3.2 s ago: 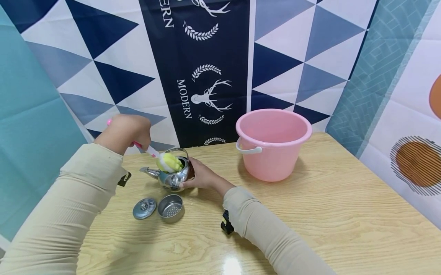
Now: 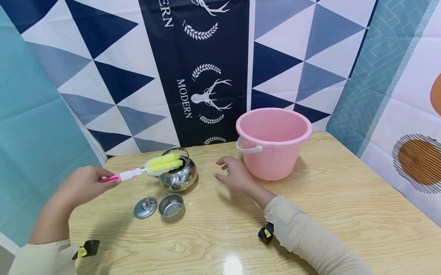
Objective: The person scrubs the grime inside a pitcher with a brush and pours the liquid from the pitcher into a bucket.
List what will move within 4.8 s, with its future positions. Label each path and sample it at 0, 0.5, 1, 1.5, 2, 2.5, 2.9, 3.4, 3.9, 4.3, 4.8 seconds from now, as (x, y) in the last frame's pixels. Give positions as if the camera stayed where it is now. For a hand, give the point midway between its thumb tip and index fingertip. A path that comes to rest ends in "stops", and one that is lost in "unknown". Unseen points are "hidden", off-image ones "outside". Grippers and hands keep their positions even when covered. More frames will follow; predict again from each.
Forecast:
pink-handled yellow sponge brush: (130, 175) (131, 180) (140, 179) (164, 185) (183, 190) (202, 195) (207, 200) (209, 203) stops
left hand: (125, 181) (129, 189) (139, 187) (163, 196) (182, 203) (203, 208) (209, 216) (212, 222) (210, 223) (207, 220) (202, 208)
right hand: (222, 170) (223, 170) (226, 168) (232, 168) (238, 166) (239, 168) (238, 169) (236, 170) (230, 172) (222, 169) (210, 169)

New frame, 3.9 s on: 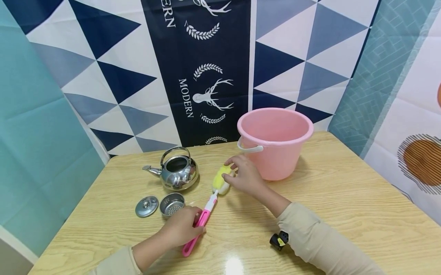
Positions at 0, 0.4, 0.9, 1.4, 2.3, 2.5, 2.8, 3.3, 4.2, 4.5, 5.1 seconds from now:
left hand: (211, 223) (208, 219) (203, 208) (185, 187) (173, 178) (172, 176) (169, 173) (162, 171) (170, 166) stops
right hand: (231, 171) (223, 169) (211, 168) (204, 168) (198, 170) (197, 169) (196, 167) (196, 163) (197, 163) stops

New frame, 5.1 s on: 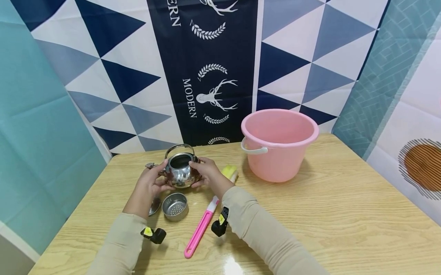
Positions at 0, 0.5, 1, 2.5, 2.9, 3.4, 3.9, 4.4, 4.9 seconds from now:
stainless steel teapot pitcher: (181, 170) (184, 164) (188, 158) (214, 131) (221, 123) (236, 116) (249, 112) (259, 109) (266, 107)
left hand: (172, 163) (170, 157) (173, 149) (194, 120) (201, 110) (217, 100) (231, 94) (243, 89) (255, 92)
right hand: (201, 160) (204, 155) (207, 145) (237, 117) (246, 108) (263, 100) (276, 100) (285, 98) (293, 94)

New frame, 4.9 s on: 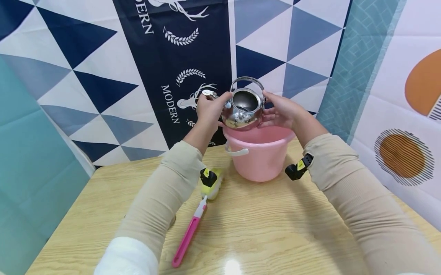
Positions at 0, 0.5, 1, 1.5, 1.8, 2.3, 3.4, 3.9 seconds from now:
stainless steel teapot pitcher: (243, 108) (245, 109) (245, 107) (246, 104) (248, 100) (249, 94) (252, 94) (254, 91)
left hand: (231, 94) (235, 98) (235, 96) (237, 95) (238, 93) (239, 88) (238, 90) (240, 91)
right hand: (270, 94) (268, 100) (270, 102) (271, 100) (272, 97) (274, 91) (277, 94) (278, 92)

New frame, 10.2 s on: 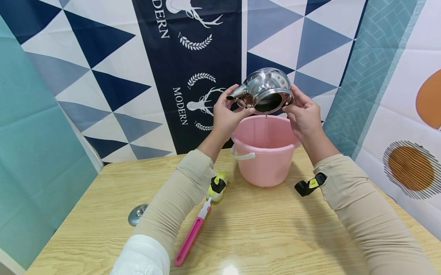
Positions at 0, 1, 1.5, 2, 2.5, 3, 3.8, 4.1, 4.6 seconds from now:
left hand: (253, 96) (253, 98) (252, 99) (253, 100) (253, 100) (252, 103) (252, 105) stops

